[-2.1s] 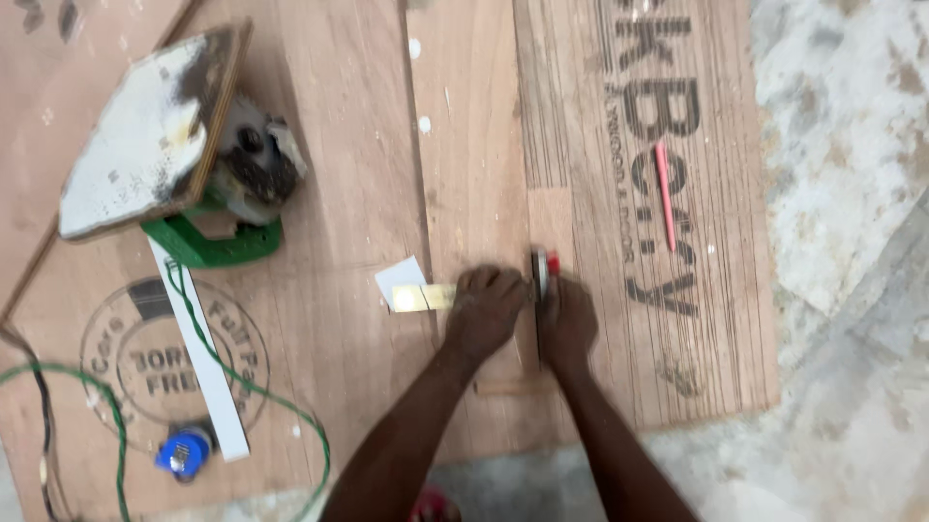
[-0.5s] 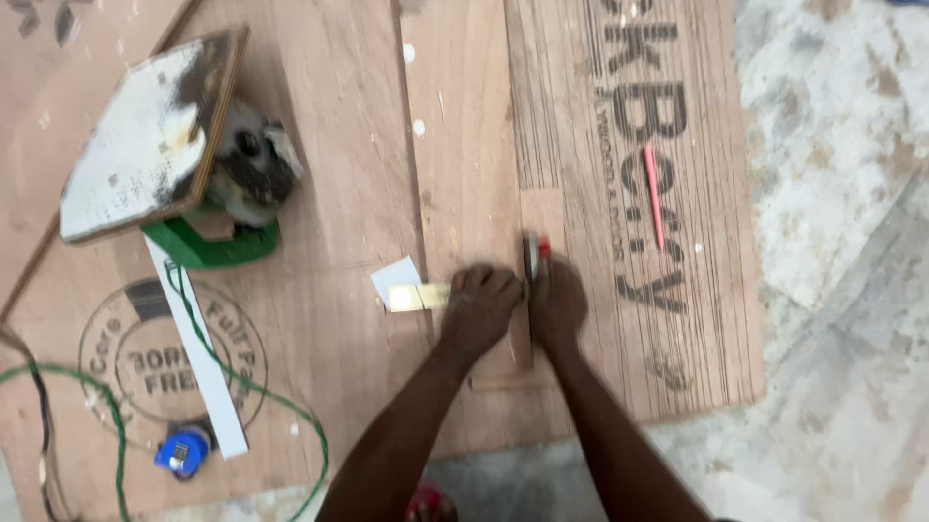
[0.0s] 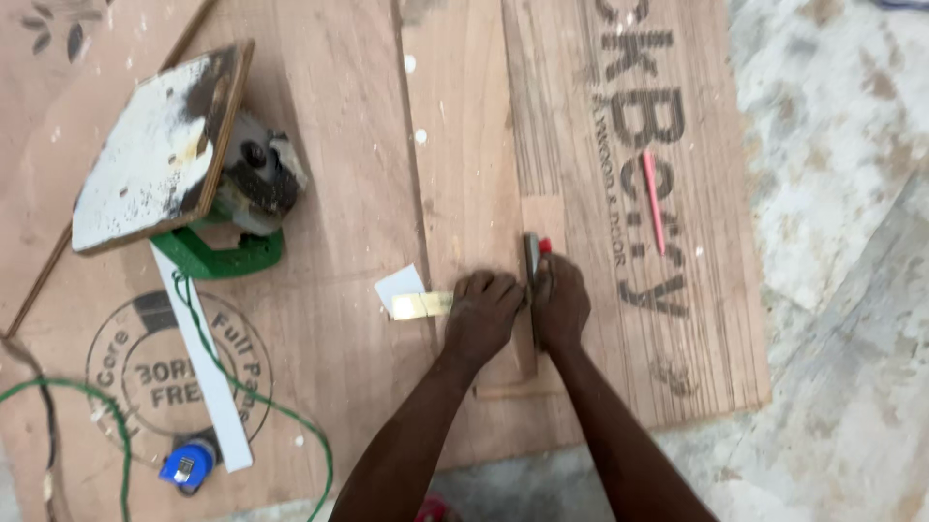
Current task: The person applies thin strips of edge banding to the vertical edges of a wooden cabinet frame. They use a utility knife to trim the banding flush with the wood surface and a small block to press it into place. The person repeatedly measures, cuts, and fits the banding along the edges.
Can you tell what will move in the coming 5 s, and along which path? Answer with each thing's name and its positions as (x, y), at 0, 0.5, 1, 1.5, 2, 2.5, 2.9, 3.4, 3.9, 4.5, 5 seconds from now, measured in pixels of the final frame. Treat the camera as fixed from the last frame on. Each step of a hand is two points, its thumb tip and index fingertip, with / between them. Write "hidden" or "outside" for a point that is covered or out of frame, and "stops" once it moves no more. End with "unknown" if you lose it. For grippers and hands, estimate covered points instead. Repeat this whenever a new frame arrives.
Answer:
gold edge banding strip with white back: (450, 303) (450, 299) (448, 298) (447, 307) (450, 306) (449, 301) (450, 303) (546, 401) (516, 434) (457, 400) (492, 416)
small metal hand plane with red knob: (536, 287) (540, 321) (541, 330) (535, 297) (535, 272) (530, 240) (592, 316) (589, 345) stops
left hand: (517, 305)/(518, 291) (515, 301)/(520, 288) (519, 300)/(522, 289) (517, 307)/(520, 295) (516, 305)/(519, 294) (517, 300)/(518, 285) (525, 308)/(524, 286) (559, 371)/(566, 332) (511, 455)/(521, 425) (356, 366)/(352, 307) (366, 396)/(356, 394)
right hand: (544, 278)/(548, 269) (548, 298)/(549, 294) (546, 299)/(548, 298) (543, 287)/(547, 292) (542, 248)/(544, 259) (539, 204)/(538, 204) (622, 298)/(623, 291) (536, 396)/(528, 381) (508, 424)/(502, 411) (552, 437)/(543, 409) (610, 443)/(614, 446)

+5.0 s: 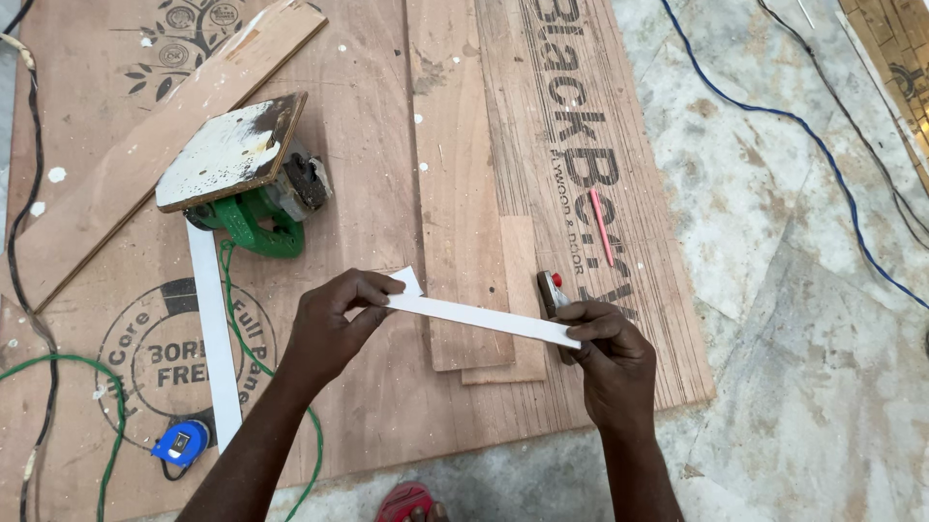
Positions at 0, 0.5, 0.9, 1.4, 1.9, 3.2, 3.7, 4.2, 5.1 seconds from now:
gold edge banding strip with white back: (483, 318) (475, 313) (467, 303) (421, 319) (450, 330) (445, 395) (446, 397) (449, 403) (495, 341)
left hand: (386, 309)/(380, 303) (381, 304)/(372, 296) (407, 315)/(405, 261) (447, 333)/(437, 288) (473, 344)/(464, 297) (484, 336)/(480, 332) (464, 307)/(472, 331) (464, 325)/(478, 334) (496, 345)/(499, 345)
right hand: (571, 335)/(574, 334) (570, 329)/(568, 304) (545, 331)/(547, 310) (510, 335)/(503, 328) (492, 339)/(494, 317) (524, 317)/(507, 327) (497, 340)/(498, 336) (501, 344)/(502, 341) (510, 355)/(523, 349)

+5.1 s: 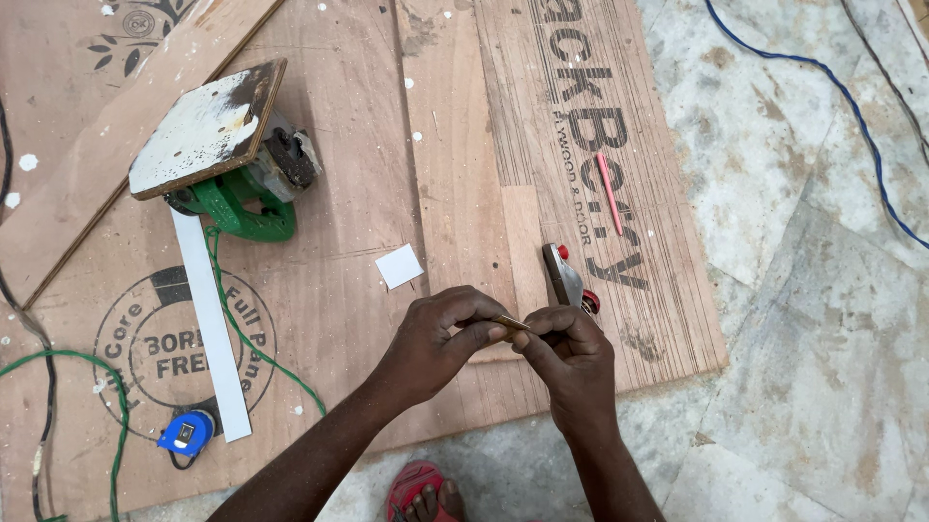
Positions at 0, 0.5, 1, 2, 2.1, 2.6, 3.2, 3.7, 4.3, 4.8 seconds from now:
gold edge banding strip with white back: (502, 322) (462, 286) (496, 291) (473, 333) (462, 336) (463, 346) (475, 353) (472, 347) (467, 323) (442, 292)
left hand: (503, 328)/(506, 326) (418, 241)/(412, 241) (421, 290)/(417, 286) (469, 344)/(480, 334) (462, 338)/(475, 339) (471, 340)/(485, 348) (474, 354)/(476, 376) (472, 346)/(478, 362) (465, 329)/(474, 333) (448, 296)/(449, 309)
right hand: (518, 337)/(531, 330) (528, 318)/(510, 326) (562, 300)/(563, 298) (530, 307)/(523, 313) (533, 305)/(524, 308) (522, 313)/(509, 304) (507, 317)/(503, 311) (499, 322)/(496, 309) (498, 316)/(510, 286) (521, 304)/(555, 278)

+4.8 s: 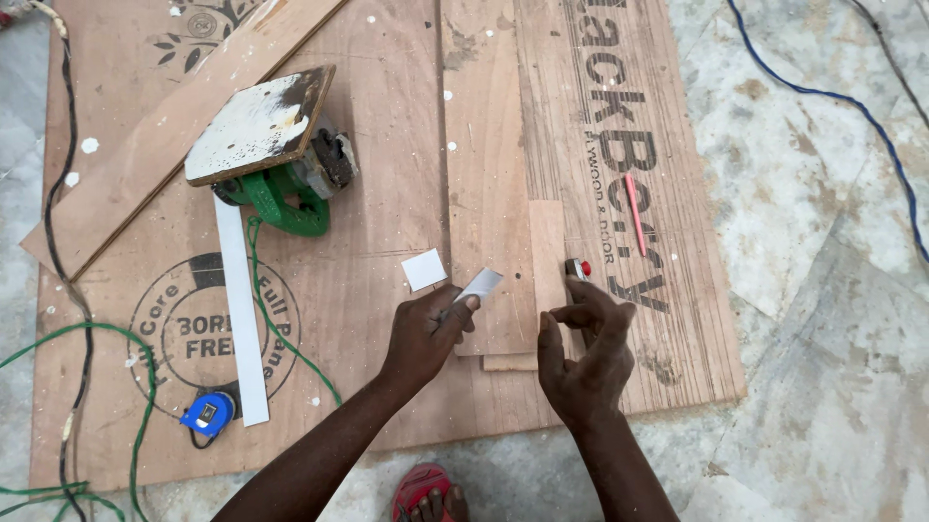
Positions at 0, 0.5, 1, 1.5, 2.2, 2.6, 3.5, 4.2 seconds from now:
gold edge banding strip with white back: (467, 296) (474, 294) (476, 292) (475, 288) (477, 282) (466, 261) (344, 293) (384, 333)
left hand: (473, 300)/(472, 314) (477, 294)/(478, 313) (482, 297)/(479, 310) (480, 293)/(477, 309) (480, 287)/(479, 304) (472, 262)/(468, 283) (345, 293)/(355, 331) (388, 352)/(393, 352)
right hand: (544, 313)/(580, 289) (522, 333)/(531, 308) (513, 339)/(525, 297) (510, 348)/(514, 303) (506, 321)/(505, 280) (491, 301)/(485, 240) (419, 311)/(402, 245) (429, 271)/(424, 261)

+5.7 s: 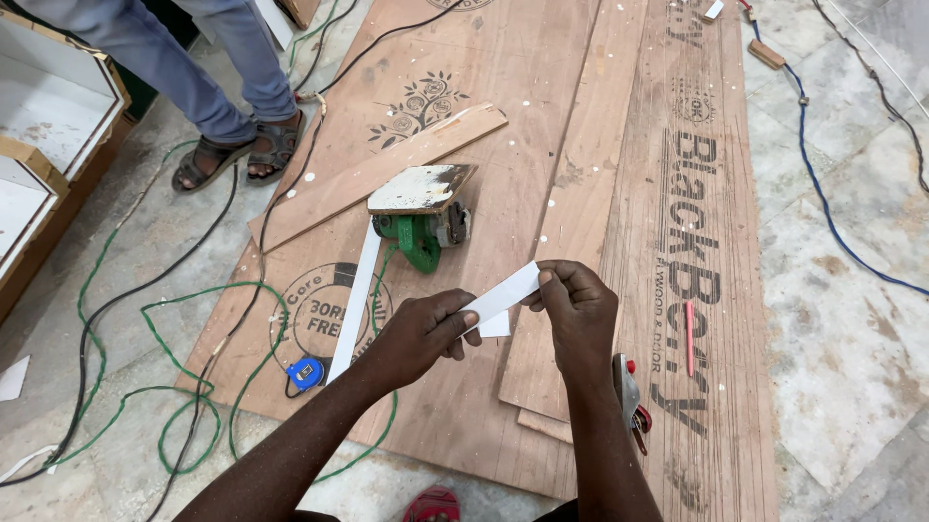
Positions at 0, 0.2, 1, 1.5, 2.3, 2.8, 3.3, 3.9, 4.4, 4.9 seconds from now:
gold edge banding strip with white back: (488, 304) (486, 291) (624, 281) outside hidden hidden hidden hidden hidden hidden
left hand: (472, 314)/(481, 316) (464, 307)/(474, 301) (523, 251)/(544, 279) (790, 419)/(777, 423) unknown
right hand: (545, 273)/(535, 268) (544, 269)/(533, 260) (707, 280)/(713, 268) outside unknown

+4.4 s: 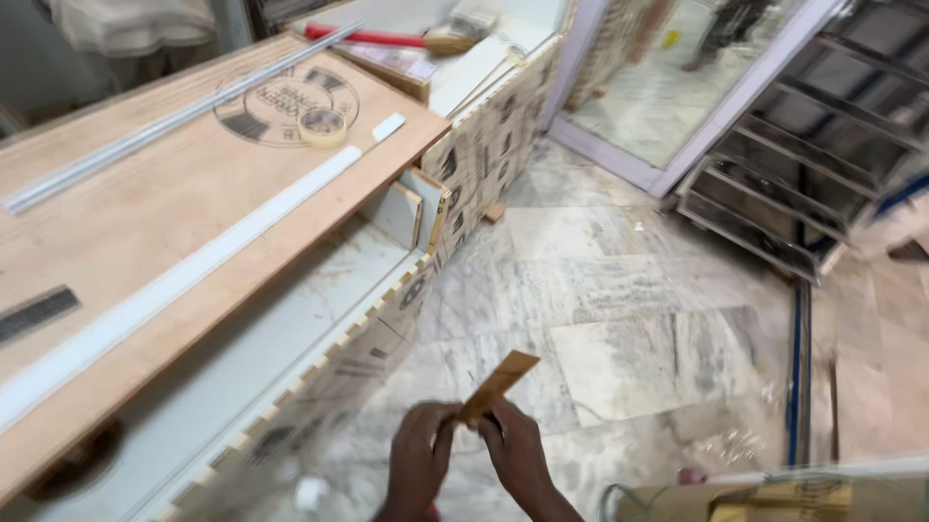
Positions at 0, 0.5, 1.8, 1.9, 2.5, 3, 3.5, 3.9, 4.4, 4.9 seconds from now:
gold edge banding strip with white back: (495, 386) (474, 221) (428, 223) (427, 226) (431, 234) (432, 233) (433, 237) (431, 232) (441, 221) (443, 221)
left hand: (453, 422)/(455, 412) (459, 254)/(456, 249) (430, 249)/(427, 254) (429, 249)/(426, 254) (433, 250)/(430, 256) (433, 250)/(431, 256) (435, 251)/(429, 251) (427, 257)/(431, 253) (433, 257)/(433, 255) (431, 264)/(435, 251)
right hand: (479, 417)/(480, 407) (469, 251)/(473, 244) (436, 244)/(443, 239) (435, 243)/(441, 239) (433, 243)/(440, 238) (433, 243)/(441, 239) (437, 244)/(444, 239) (436, 239)/(441, 236) (445, 232)/(446, 229) (447, 234)/(448, 230)

